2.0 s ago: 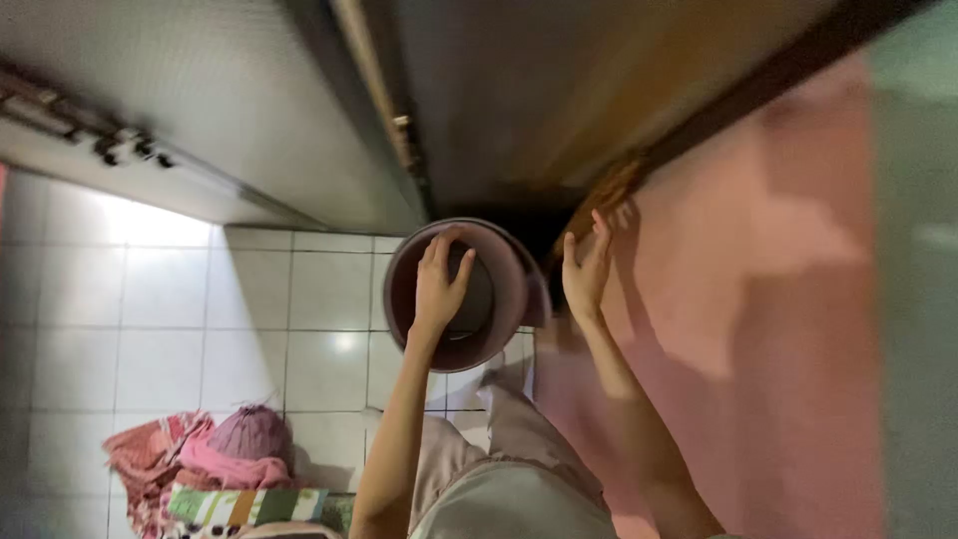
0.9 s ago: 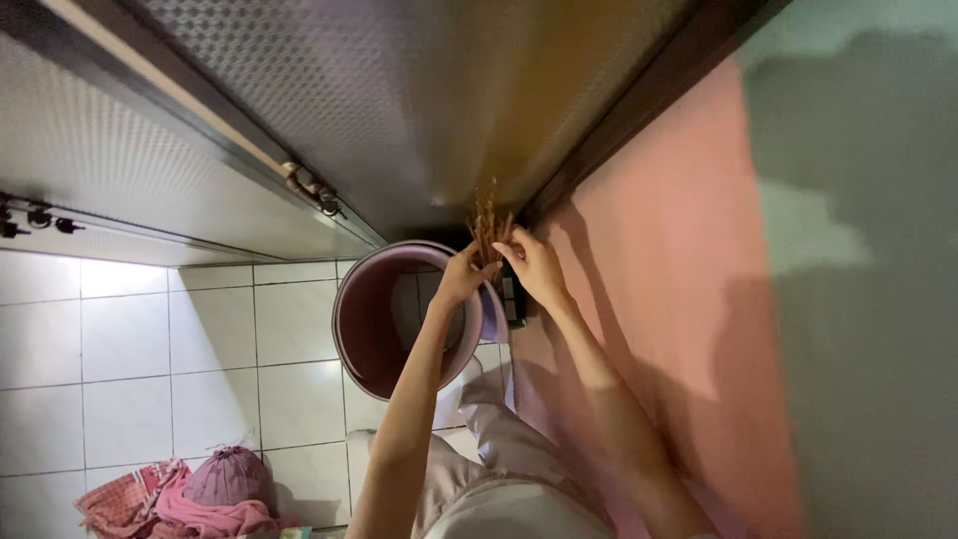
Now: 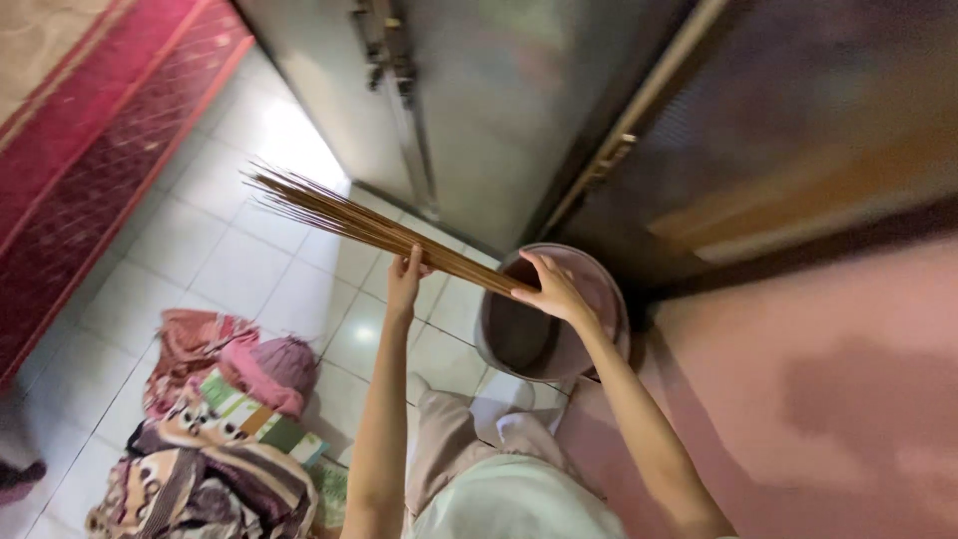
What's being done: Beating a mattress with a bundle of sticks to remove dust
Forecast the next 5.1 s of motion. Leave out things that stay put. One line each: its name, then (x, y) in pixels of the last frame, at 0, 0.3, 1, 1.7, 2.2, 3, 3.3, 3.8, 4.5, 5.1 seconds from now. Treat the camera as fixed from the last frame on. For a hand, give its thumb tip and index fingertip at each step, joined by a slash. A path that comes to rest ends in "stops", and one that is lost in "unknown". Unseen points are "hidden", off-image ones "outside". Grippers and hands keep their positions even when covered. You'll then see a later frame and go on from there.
bundle of thin brown sticks: (397, 240) (284, 308) outside outside outside outside outside outside outside outside
left hand: (417, 247)/(423, 253) (310, 274)/(325, 275) (173, 282)/(188, 276) (121, 158)/(145, 151) (78, 32)/(102, 33) outside outside outside outside outside
right hand: (513, 292)/(524, 251) (467, 316)/(470, 290) (308, 257)/(338, 288) (172, 149)/(198, 182) (140, 45)/(166, 70) outside outside outside outside outside

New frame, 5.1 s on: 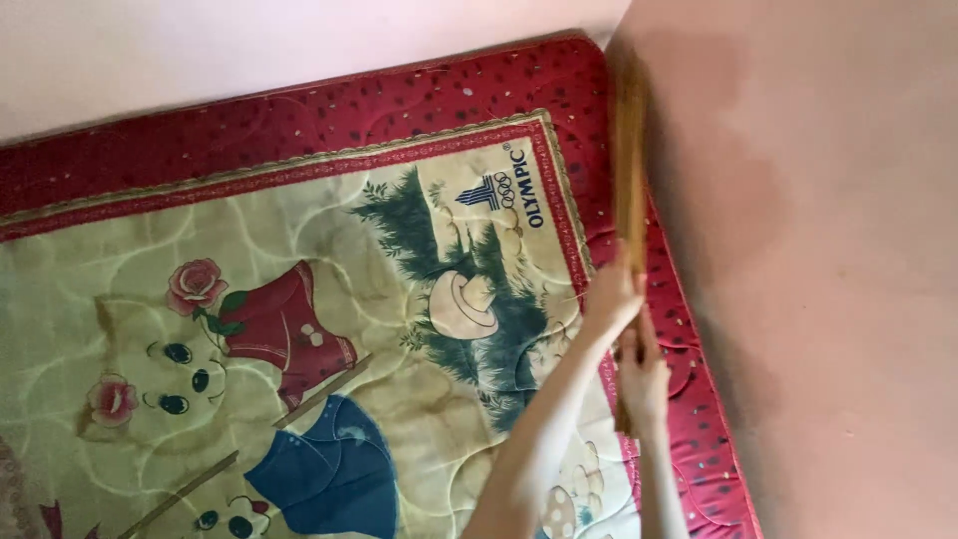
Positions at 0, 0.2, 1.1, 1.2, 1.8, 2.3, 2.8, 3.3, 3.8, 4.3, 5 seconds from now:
bundle of thin brown sticks: (630, 240) (417, 245) (479, 255) (327, 259) (619, 238) (271, 276) (631, 244) (299, 225) (642, 236) (355, 254) (394, 277)
left hand: (643, 274)/(628, 262) (463, 293)/(445, 268) (500, 307)/(484, 275) (376, 304)/(356, 284) (628, 269)/(611, 258) (309, 298)/(275, 289) (639, 275)/(618, 251) (340, 253)/(307, 240) (653, 266)/(641, 258) (384, 279)/(368, 272) (443, 328)/(434, 327)
right hand: (625, 329)/(639, 305) (478, 362)/(470, 347) (504, 373)/(509, 348) (403, 369)/(399, 336) (623, 327)/(632, 301) (359, 344)/(348, 317) (628, 332)/(641, 308) (383, 301)/(375, 273) (651, 333)/(663, 304) (419, 333)/(419, 320) (474, 398)/(470, 375)

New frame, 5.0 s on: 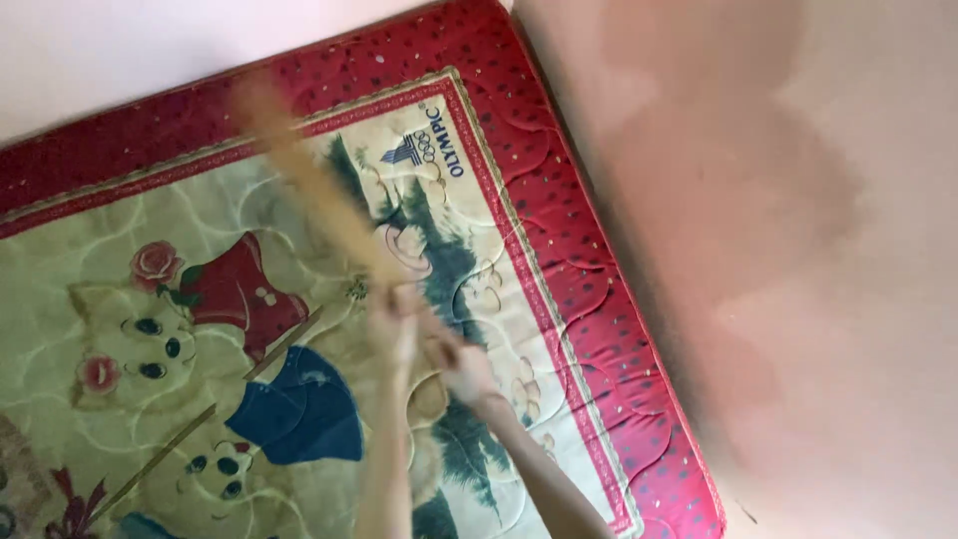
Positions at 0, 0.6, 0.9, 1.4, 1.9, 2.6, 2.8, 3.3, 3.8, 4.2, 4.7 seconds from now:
bundle of thin brown sticks: (361, 244) (516, 325) (286, 410) (561, 387) (277, 480) (297, 441) (317, 450) (551, 466) (451, 481) outside (460, 496)
left hand: (408, 288)/(402, 289) (527, 364)/(512, 334) (334, 446)/(324, 435) (564, 425)/(551, 392) (338, 513)/(309, 497) (353, 508)/(324, 471) (369, 502)/(341, 475) outside/(543, 505) outside/(464, 510) outside outside
right hand: (437, 349)/(434, 330) (517, 424)/(526, 399) (378, 489)/(381, 472) (557, 494)/(568, 464) outside outside outside/(396, 532) outside outside outside outside

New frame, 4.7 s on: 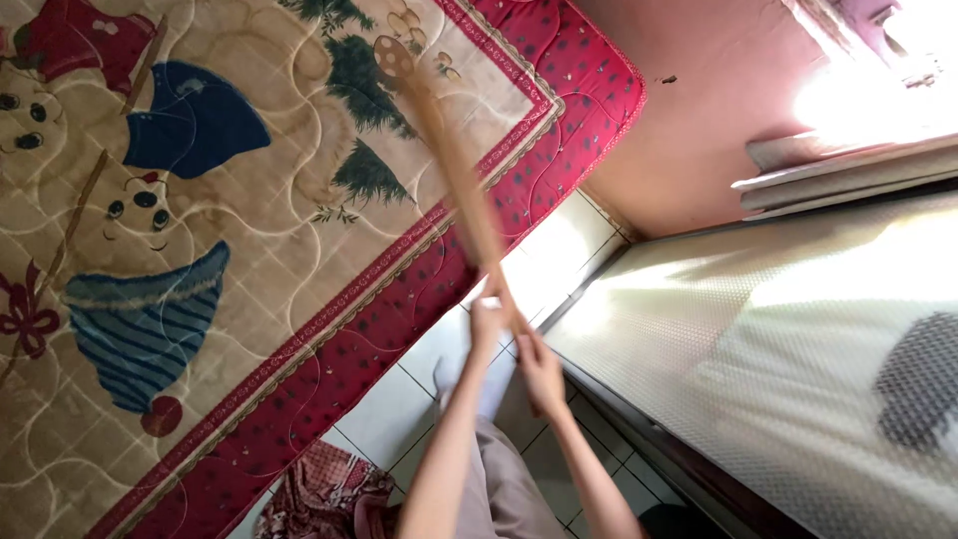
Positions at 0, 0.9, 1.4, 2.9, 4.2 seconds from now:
bundle of thin brown sticks: (473, 225) (441, 296) (431, 282) (588, 271) (345, 185)
left hand: (505, 291)/(499, 287) (468, 369)/(450, 342) (437, 352)/(427, 323) (585, 326)/(577, 292) (418, 241)/(384, 227)
right hand: (521, 337)/(523, 323) (478, 415)/(485, 390) (441, 405)/(451, 376) (567, 367)/(578, 345) (451, 272)/(441, 247)

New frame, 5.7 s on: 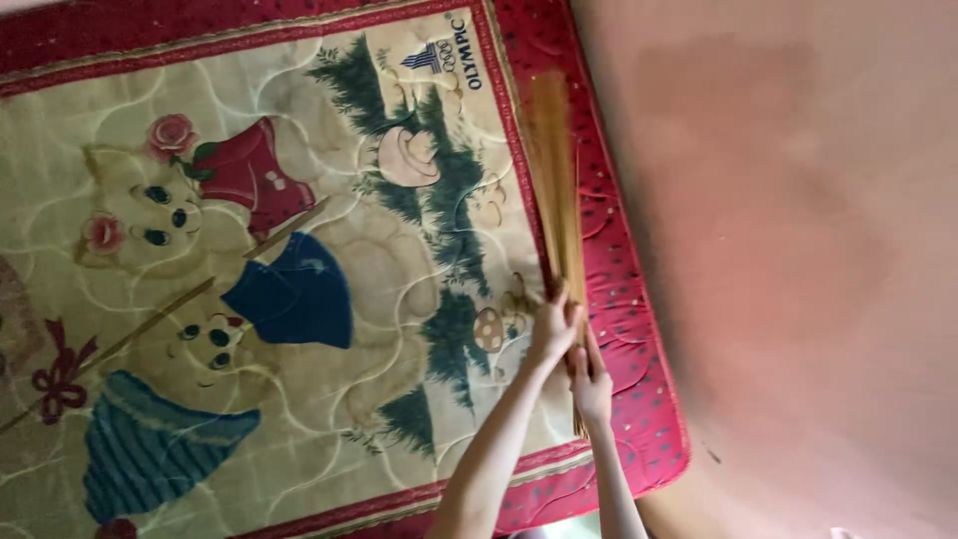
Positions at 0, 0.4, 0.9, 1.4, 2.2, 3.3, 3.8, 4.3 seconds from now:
bundle of thin brown sticks: (566, 258) (360, 248) (477, 157) (382, 131) (564, 95) (539, 118) (364, 204) (501, 206)
left hand: (575, 303)/(562, 279) (407, 302)/(396, 286) (518, 204)/(523, 210) (415, 168)/(417, 163) (576, 129)/(557, 116) (541, 169)/(537, 151) (413, 242)/(407, 234) (509, 261)/(501, 232)
right hand: (575, 355)/(584, 333) (434, 345)/(428, 330) (536, 248)/(536, 235) (438, 219)/(436, 193) (583, 166)/(587, 152) (538, 215)/(548, 197) (444, 285)/(442, 264) (519, 311)/(513, 313)

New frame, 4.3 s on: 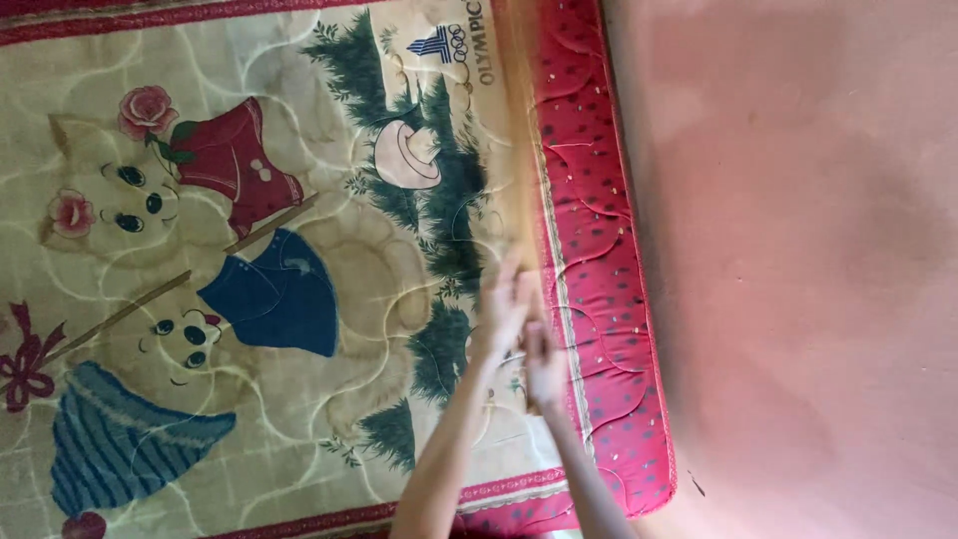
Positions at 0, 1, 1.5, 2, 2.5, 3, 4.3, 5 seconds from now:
bundle of thin brown sticks: (524, 217) (418, 273) (525, 342) (307, 383) (589, 419) (357, 376) (553, 509) (320, 490)
left hand: (526, 276)/(521, 245) (454, 339)/(447, 334) (543, 396)/(534, 382) (359, 438)/(362, 442) (557, 458)/(543, 447) (400, 452)/(389, 445) outside outside
right hand: (531, 327)/(524, 326) (475, 386)/(470, 386) (551, 456)/(559, 429) (390, 503)/(390, 468) (541, 525)/(556, 503) (425, 523)/(429, 489) outside outside

